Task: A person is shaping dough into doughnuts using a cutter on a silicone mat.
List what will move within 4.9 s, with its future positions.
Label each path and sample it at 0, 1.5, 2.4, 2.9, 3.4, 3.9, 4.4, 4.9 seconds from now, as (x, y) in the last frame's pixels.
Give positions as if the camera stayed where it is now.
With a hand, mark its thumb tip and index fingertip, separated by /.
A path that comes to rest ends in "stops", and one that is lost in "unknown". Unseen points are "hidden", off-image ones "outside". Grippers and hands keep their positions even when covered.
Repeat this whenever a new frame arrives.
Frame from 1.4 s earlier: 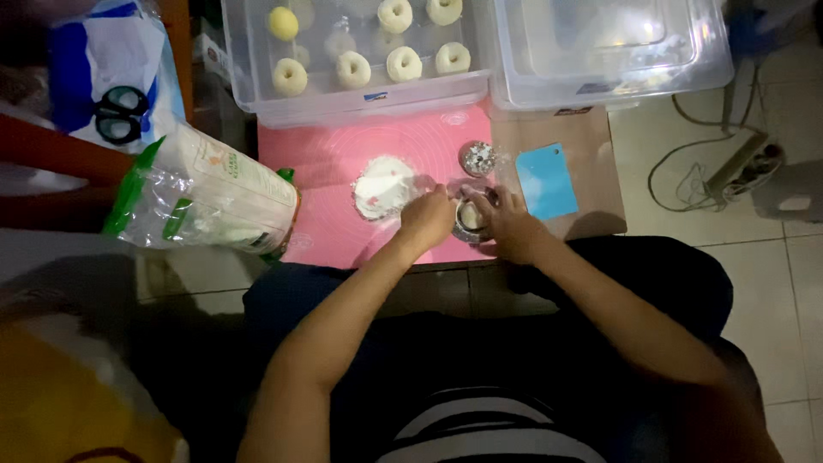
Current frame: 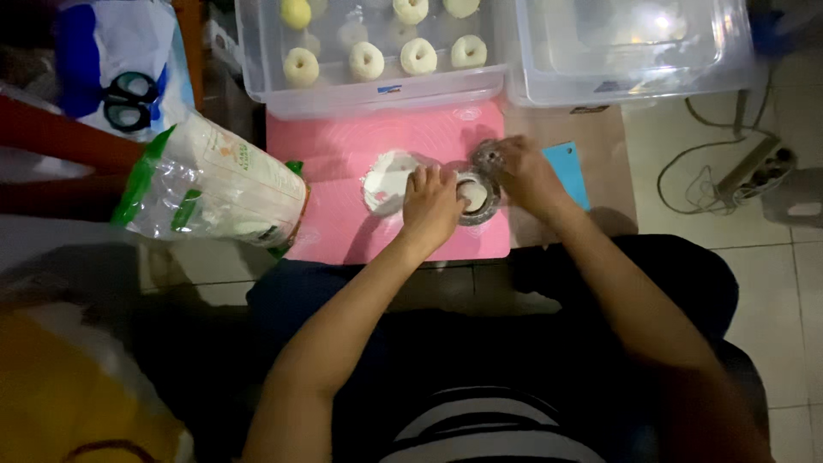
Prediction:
small shiny doughnut cutter press: (489, 157) (468, 194) (468, 191) (470, 194) (466, 196) (465, 197) (472, 187) (511, 157)
left hand: (464, 201)/(451, 179) (438, 207)/(445, 173) (435, 215)/(444, 172) (432, 217)/(446, 175) (446, 218)/(448, 174) (440, 214)/(444, 174) (447, 220)/(446, 173) (454, 221)/(440, 173)
right hand: (476, 178)/(476, 161) (471, 211)/(460, 181) (472, 207)/(460, 189) (469, 209)/(455, 193) (470, 207)/(458, 194) (469, 207)/(454, 195) (484, 195)/(471, 172) (494, 200)/(487, 165)

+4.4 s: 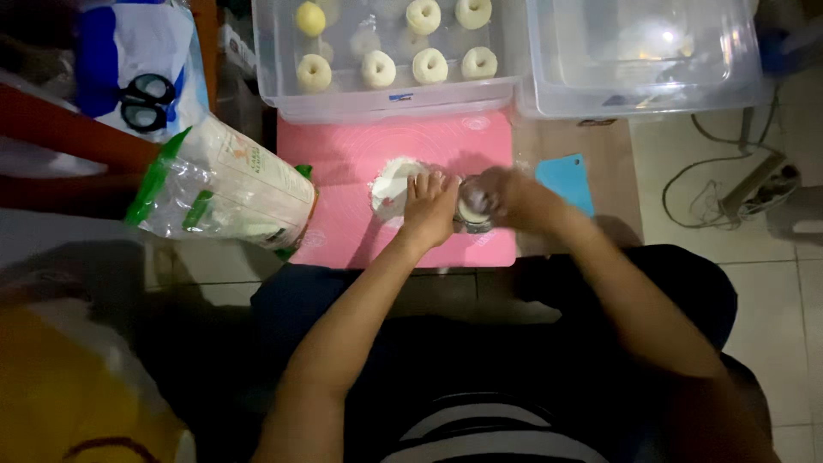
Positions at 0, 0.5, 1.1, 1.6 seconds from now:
round clear doughnut mold: (475, 208) (477, 204) (474, 201) (474, 161)
small shiny doughnut cutter press: (481, 195) (519, 167) stops
left hand: (454, 227)/(454, 181) (461, 228)/(449, 181) (469, 231)/(444, 189) (475, 179)/(464, 158)
right hand: (492, 204)/(480, 180) (502, 209)/(495, 174) (495, 213)/(488, 209) (478, 175)/(473, 171)

